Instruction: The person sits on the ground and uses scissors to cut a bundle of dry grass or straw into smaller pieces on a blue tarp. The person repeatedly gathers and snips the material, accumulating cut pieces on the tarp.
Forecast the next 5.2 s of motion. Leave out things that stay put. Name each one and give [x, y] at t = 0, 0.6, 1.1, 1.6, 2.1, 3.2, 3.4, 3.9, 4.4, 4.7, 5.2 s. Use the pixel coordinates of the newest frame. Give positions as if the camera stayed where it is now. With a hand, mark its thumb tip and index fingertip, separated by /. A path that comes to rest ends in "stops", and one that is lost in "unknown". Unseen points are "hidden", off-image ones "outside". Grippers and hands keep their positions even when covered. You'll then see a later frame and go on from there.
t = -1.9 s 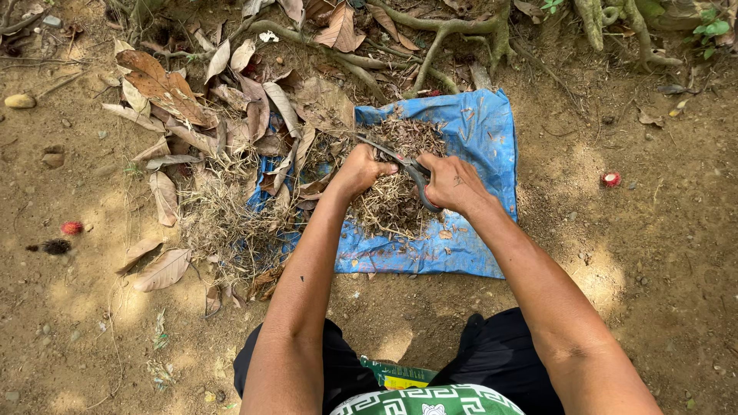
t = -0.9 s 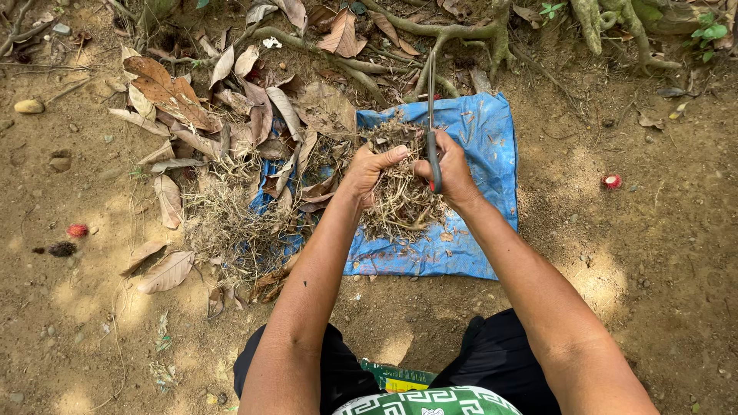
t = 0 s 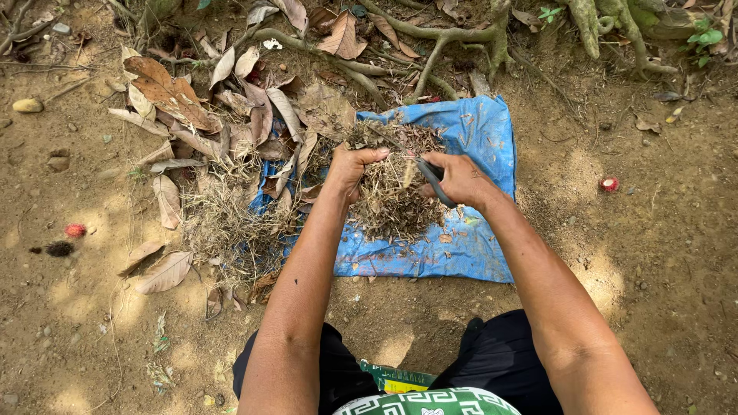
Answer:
left hand: [388, 150]/[351, 144] [383, 150]/[365, 144] [388, 158]/[353, 150] [388, 160]/[382, 150] [394, 162]/[385, 155] [390, 153]/[367, 142] [387, 152]/[381, 144] [388, 157]/[367, 144] [395, 166]/[389, 154] [392, 165]/[377, 149] [393, 171]/[384, 154]
right hand: [418, 196]/[421, 171] [415, 194]/[424, 179] [410, 200]/[421, 183] [408, 196]/[423, 184] [408, 193]/[417, 179] [395, 199]/[415, 182] [411, 198]/[419, 186] [400, 194]/[419, 176] [402, 196]/[419, 174] [418, 186]/[413, 177] [409, 200]/[416, 185]

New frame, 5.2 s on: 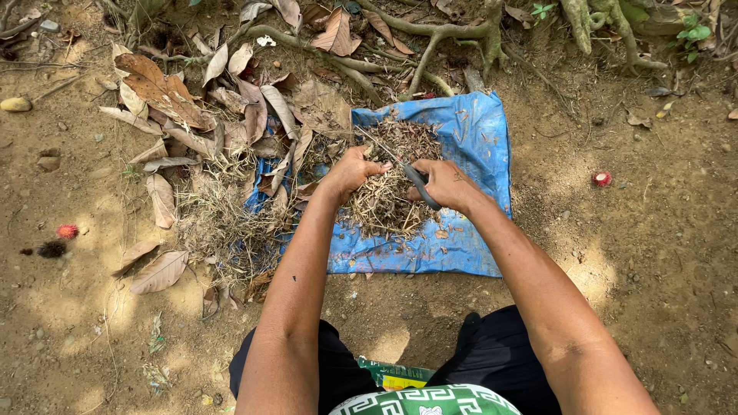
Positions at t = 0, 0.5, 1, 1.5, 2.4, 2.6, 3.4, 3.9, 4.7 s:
left hand: [391, 169]/[381, 152] [392, 175]/[384, 173] [393, 175]/[384, 168] [382, 175]/[374, 172] [394, 171]/[384, 159] [388, 159]/[358, 147] [378, 171]/[366, 170] [379, 165]/[369, 160] [384, 169]/[368, 171]
right hand: [406, 198]/[414, 183] [403, 206]/[416, 171] [402, 202]/[419, 181] [401, 201]/[415, 185] [412, 203]/[418, 175] [413, 197]/[416, 175] [396, 203]/[415, 185] stops

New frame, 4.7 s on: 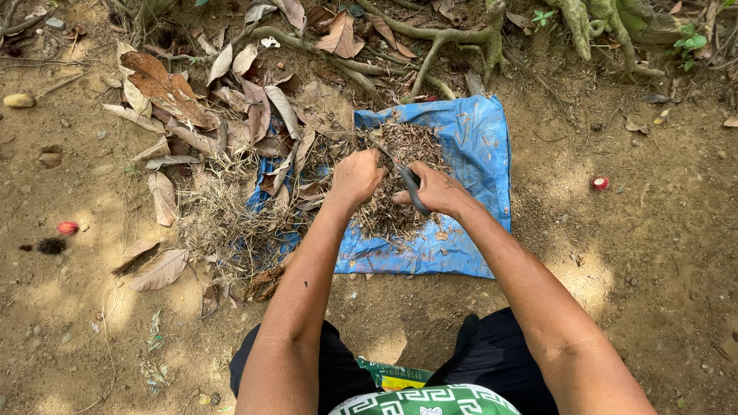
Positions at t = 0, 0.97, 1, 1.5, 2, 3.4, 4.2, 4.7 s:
left hand: [387, 171]/[371, 173] [390, 161]/[364, 136] [388, 160]/[363, 135] [381, 160]/[364, 142] [381, 160]/[354, 140] [389, 168]/[376, 148] [386, 165]/[373, 143] [387, 166]/[376, 148]
right hand: [394, 203]/[412, 185] [420, 197]/[416, 170] [420, 196]/[417, 171] [413, 200]/[413, 178] [409, 194]/[414, 188] [404, 200]/[414, 176] [409, 198]/[411, 177] [401, 198]/[414, 179]

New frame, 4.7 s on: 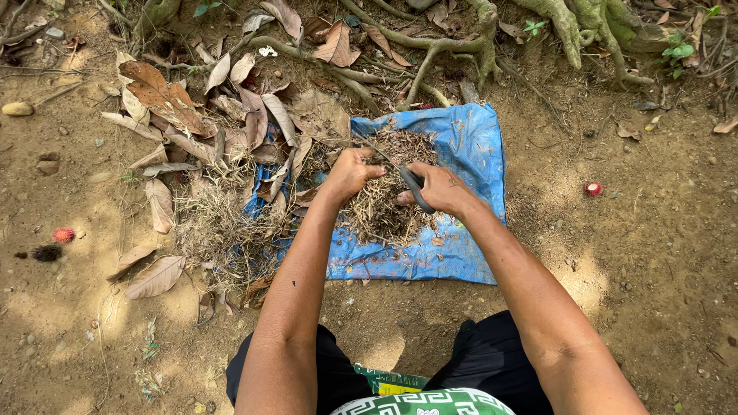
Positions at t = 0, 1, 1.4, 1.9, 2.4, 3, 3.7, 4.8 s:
grey-handled scissors: [401, 169] [420, 135] [411, 144] [418, 161] [413, 164] [412, 169] [404, 172] [407, 174]
bundle of dry grass: [372, 189] [391, 180] [392, 176] [381, 181] stops
left hand: [385, 171]/[374, 154] [386, 158]/[369, 153] [400, 162]/[398, 162] [377, 156]/[363, 150] [383, 163]/[381, 154] [381, 156]/[376, 152] [376, 152]/[374, 148] [386, 160]/[378, 149]
right hand: [398, 203]/[411, 185] [405, 169]/[410, 143] [400, 170]/[408, 144] [416, 207]/[411, 156] [420, 203]/[422, 174] [421, 181]/[417, 168] [406, 197]/[408, 182] [401, 205]/[410, 183]

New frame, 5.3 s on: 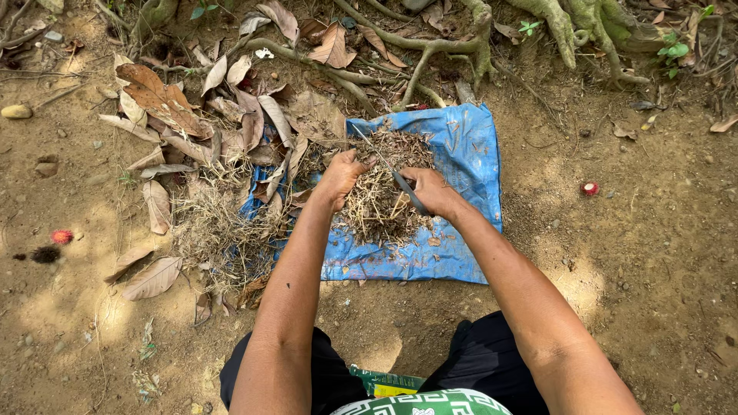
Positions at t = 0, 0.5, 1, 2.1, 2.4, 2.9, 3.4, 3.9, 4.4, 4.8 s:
grey-handled scissors: [394, 173] [394, 175] [391, 176] [386, 179] [386, 176] [399, 154] [400, 150] [397, 167] [390, 170] [387, 172]
bundle of dry grass: [368, 188] [365, 189] [363, 189] [360, 191] [361, 191] [369, 181] [361, 177] stops
left hand: [377, 160]/[355, 152] [373, 163]/[370, 158] [371, 167]/[360, 156] [372, 170]/[364, 172] [372, 173]/[370, 172] [370, 169]/[362, 160] [361, 160]/[351, 147] [363, 167]/[343, 144] [364, 165]/[339, 153] [363, 167]/[342, 154]
right hand: [396, 202]/[397, 183] [395, 208]/[393, 186] [391, 210]/[393, 187] [381, 211]/[387, 190] [387, 207]/[388, 189] [382, 183]/[387, 156] [388, 186]/[397, 144] [396, 202]/[399, 172] [388, 206]/[397, 182] [378, 209]/[391, 175]

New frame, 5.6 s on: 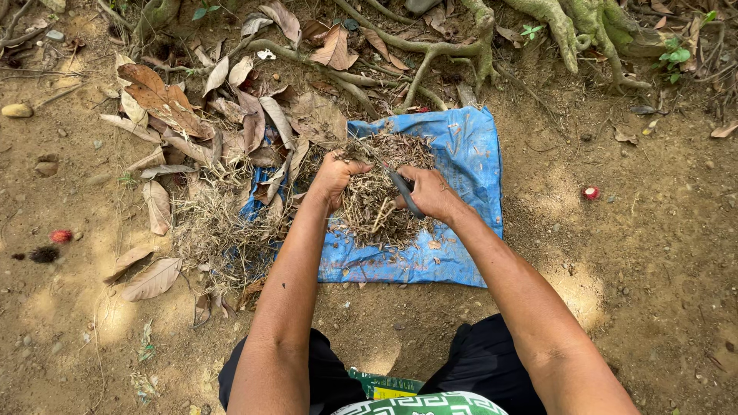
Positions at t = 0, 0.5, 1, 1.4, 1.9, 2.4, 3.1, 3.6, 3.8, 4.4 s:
left hand: [371, 168]/[357, 157] [377, 169]/[349, 155] [378, 175]/[360, 156] [372, 175]/[342, 156] [370, 177]/[368, 162] [378, 178]/[375, 167] [375, 171]/[372, 167] [370, 170]/[370, 166] [372, 163]/[363, 153] [372, 165]/[367, 164]
right hand: [394, 205]/[405, 191] [385, 203]/[393, 186] [385, 208]/[396, 179] [392, 211]/[393, 187] [394, 210]/[393, 189] [409, 180]/[408, 176] [405, 184]/[405, 177] [399, 188]/[402, 180] [390, 202]/[406, 191] [387, 208]/[401, 182]

